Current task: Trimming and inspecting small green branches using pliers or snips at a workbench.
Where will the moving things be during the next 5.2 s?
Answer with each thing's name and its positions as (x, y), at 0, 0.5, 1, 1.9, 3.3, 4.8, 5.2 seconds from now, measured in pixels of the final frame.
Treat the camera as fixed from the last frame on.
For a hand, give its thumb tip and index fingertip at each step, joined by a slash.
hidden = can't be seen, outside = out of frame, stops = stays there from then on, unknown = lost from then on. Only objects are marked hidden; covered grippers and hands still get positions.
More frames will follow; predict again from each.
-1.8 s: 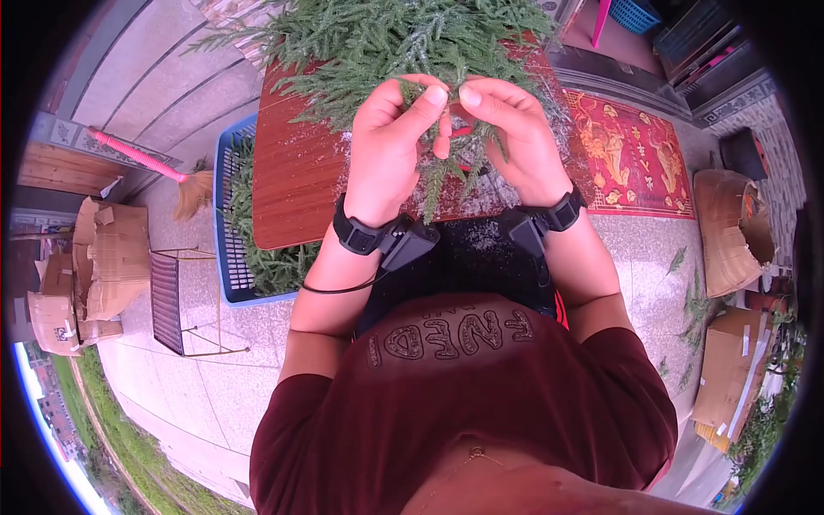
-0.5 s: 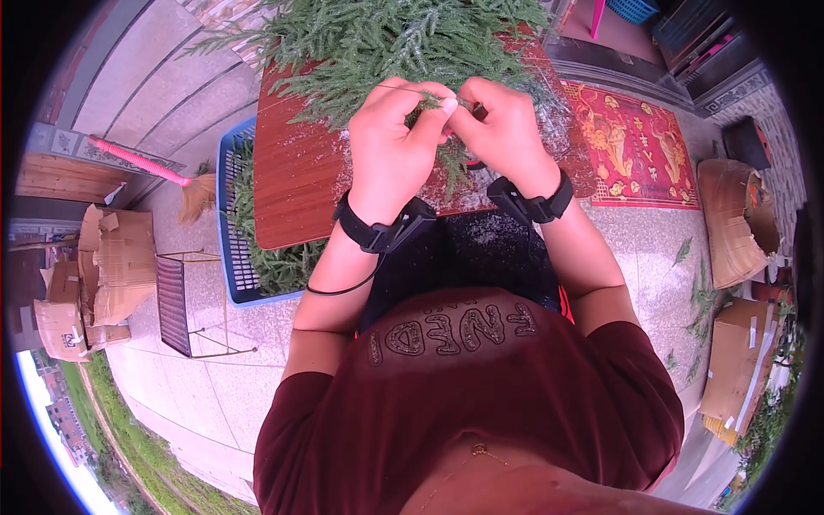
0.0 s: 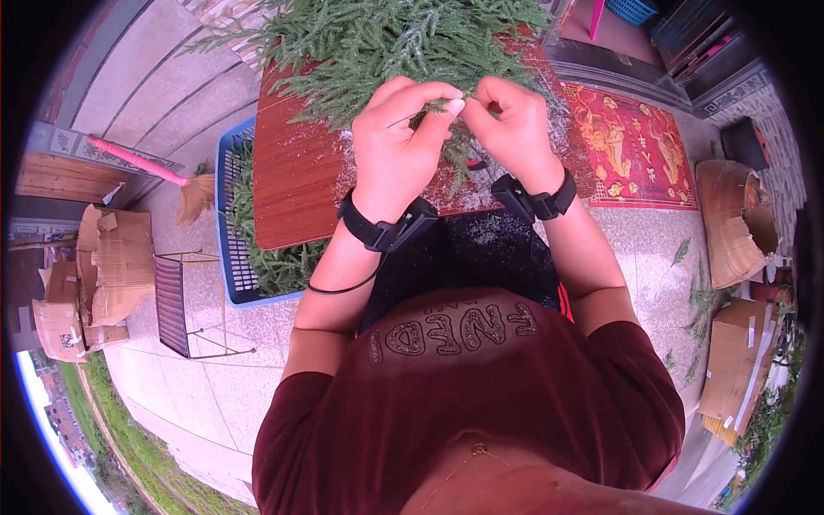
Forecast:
green wire-stemmed pine sprig: (456, 134) (471, 132) (484, 129) (483, 128) (389, 85) (377, 65) (369, 66)
red and black pliers: (472, 162) (472, 162) (472, 162) hidden (449, 134) (452, 72) (444, 88)
left hand: (452, 108)/(453, 96) (465, 116)/(471, 101) (469, 112)/(466, 103) (449, 101)/(467, 108) (341, 63)/(367, 61) (335, 64)/(346, 63) (322, 64)/(338, 63)
right hand: (462, 105)/(477, 115) (491, 89)/(472, 83) (483, 103)/(475, 103) (484, 99)/(469, 101) (461, 155)/(469, 142) (477, 84)/(431, 77) (434, 121)/(434, 93)

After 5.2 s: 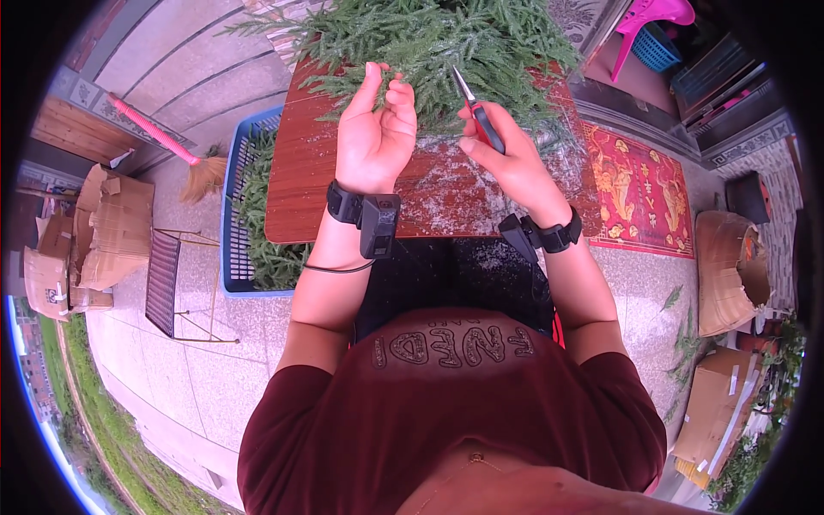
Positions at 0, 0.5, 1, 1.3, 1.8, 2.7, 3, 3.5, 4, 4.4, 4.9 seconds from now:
green wire-stemmed pine sprig: (409, 80) (442, 96) (453, 107) (455, 116) (444, 124) (466, 120) (485, 125) (491, 108) (208, 118) hidden hidden
red and black pliers: (478, 113) (474, 118) (479, 114) (485, 112) (472, 123) (525, 97) (540, 98) (535, 97) (453, 149) (457, 173) (465, 181)
left hand: (365, 69)/(380, 70) (414, 82)/(422, 90) (447, 103)/(446, 104) (446, 106)/(447, 109) (432, 110)/(435, 114) (460, 112)/(452, 113) (477, 130)/(470, 126) (484, 122)/(473, 118) (217, 123)/(215, 132) (242, 109)/(234, 112) (388, 112)/(385, 112)
right hand: (462, 144)/(465, 116) (456, 140)/(466, 121) (465, 137)/(474, 125) (470, 137)/(482, 121) (458, 156)/(468, 136) (504, 119)/(500, 99) (513, 120)/(511, 97) (512, 115)/(519, 93) (454, 169)/(461, 137) (462, 171)/(466, 139) (444, 140)/(444, 112)

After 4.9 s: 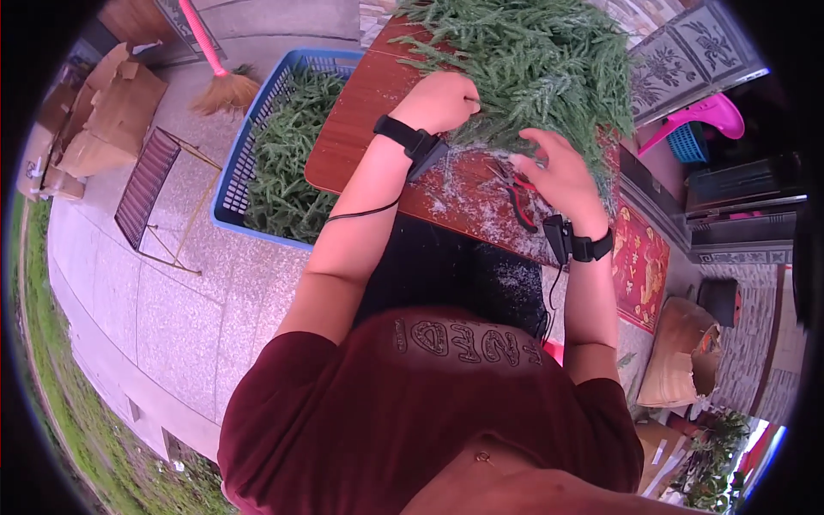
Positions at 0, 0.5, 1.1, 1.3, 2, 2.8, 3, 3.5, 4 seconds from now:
green wire-stemmed pine sprig: hidden (519, 93) (580, 172) (580, 161) (535, 148) (574, 170) (571, 167) (565, 169) (561, 172)
left hand: (476, 107)/(471, 105) (497, 69)/(489, 68) (554, 206)/(551, 189) (570, 178)/(547, 180) (526, 93)/(526, 93) (573, 177)/(567, 175) (550, 155)/(551, 145) (557, 139)/(564, 136) (564, 145)/(570, 143)
right hand: (521, 157)/(529, 132) (535, 118)/(551, 90) (606, 133)/(588, 124) (603, 147)/(593, 134) (568, 192)/(565, 173) (596, 157)/(592, 149) (598, 156)/(595, 147) (599, 157)/(582, 152) (577, 161)/(562, 158)

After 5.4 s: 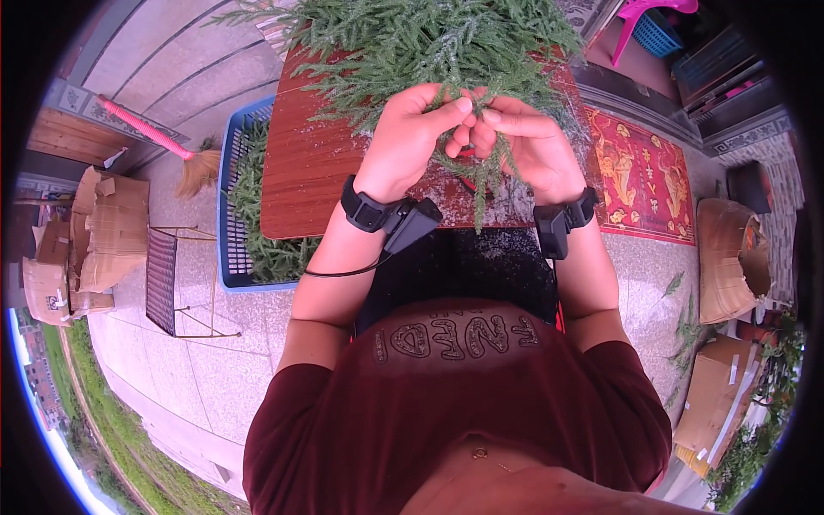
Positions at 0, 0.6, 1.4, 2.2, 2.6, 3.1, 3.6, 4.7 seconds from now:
right hand: (495, 108)/(476, 105) (478, 118)/(475, 102) (470, 120)/(480, 123) (498, 100)/(490, 95) (495, 107)/(496, 93) (483, 115)/(486, 96) (486, 122)/(486, 97) (477, 116)/(494, 129)

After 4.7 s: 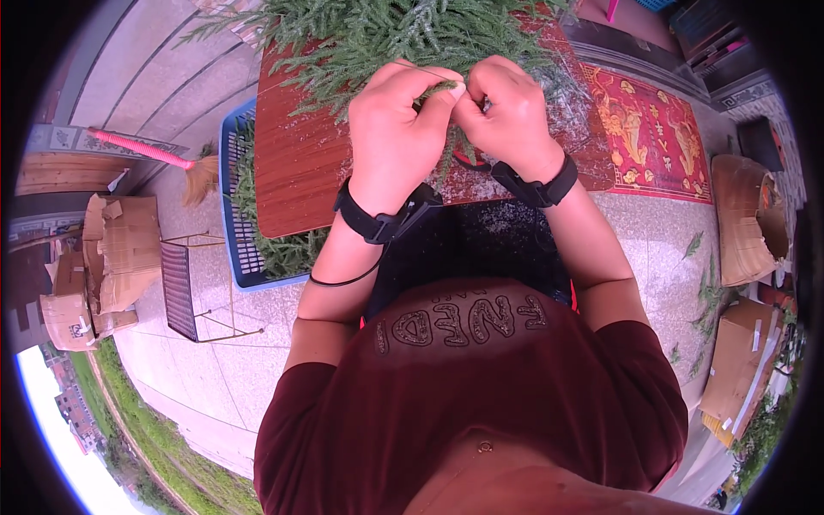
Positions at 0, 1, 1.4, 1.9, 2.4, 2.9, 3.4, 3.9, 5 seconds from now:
green wire-stemmed pine sprig: (453, 122) (459, 108) (477, 101) (463, 101) (463, 109) (470, 110) (461, 117) (475, 116) (468, 129)
left hand: (445, 84)/(446, 77) (440, 75)/(458, 83) (449, 79)/(447, 65) (440, 81)/(434, 72) (442, 78)/(446, 72) (438, 73)/(454, 75) (447, 80)/(450, 78) (452, 84)/(454, 76) (458, 106)/(466, 92)
right hand: (456, 87)/(476, 99) (473, 78)/(476, 71) (483, 69)/(473, 72) (476, 84)/(473, 73) (475, 81)/(472, 69) (479, 77)/(471, 71) (469, 89)/(466, 80) (502, 59)/(482, 66) (488, 96)/(475, 110)

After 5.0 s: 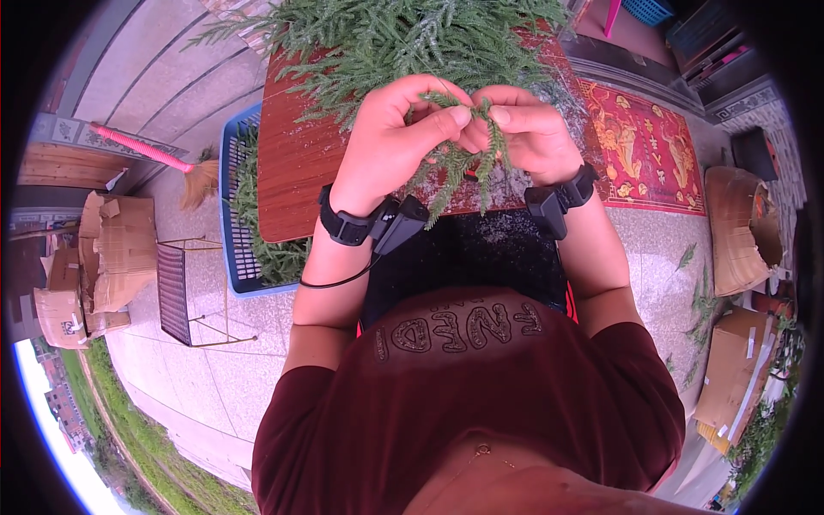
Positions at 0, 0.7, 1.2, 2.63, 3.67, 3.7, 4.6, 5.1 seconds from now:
red and black pliers: (463, 154) (463, 154) (463, 154) (463, 154) (448, 139) (448, 137) (524, 51) (439, 102)
green wire-stemmed pine sprig: (471, 139) (472, 137) (472, 122) (493, 113) (388, 57) (385, 58) (370, 53) (373, 49)
left hand: (463, 117)/(470, 103) (466, 106)/(459, 98) (455, 98)/(444, 86) (452, 95)/(478, 110) (371, 55)/(386, 42) (364, 54)/(379, 40) (343, 49)/(361, 47) (344, 48)/(355, 45)
right hand: (491, 107)/(478, 121) (474, 97)/(480, 95) (477, 95)/(478, 83) (500, 82)/(488, 87) (462, 164)/(476, 148) (463, 159)/(478, 145) (556, 37)/(542, 76) (439, 152)/(426, 104)

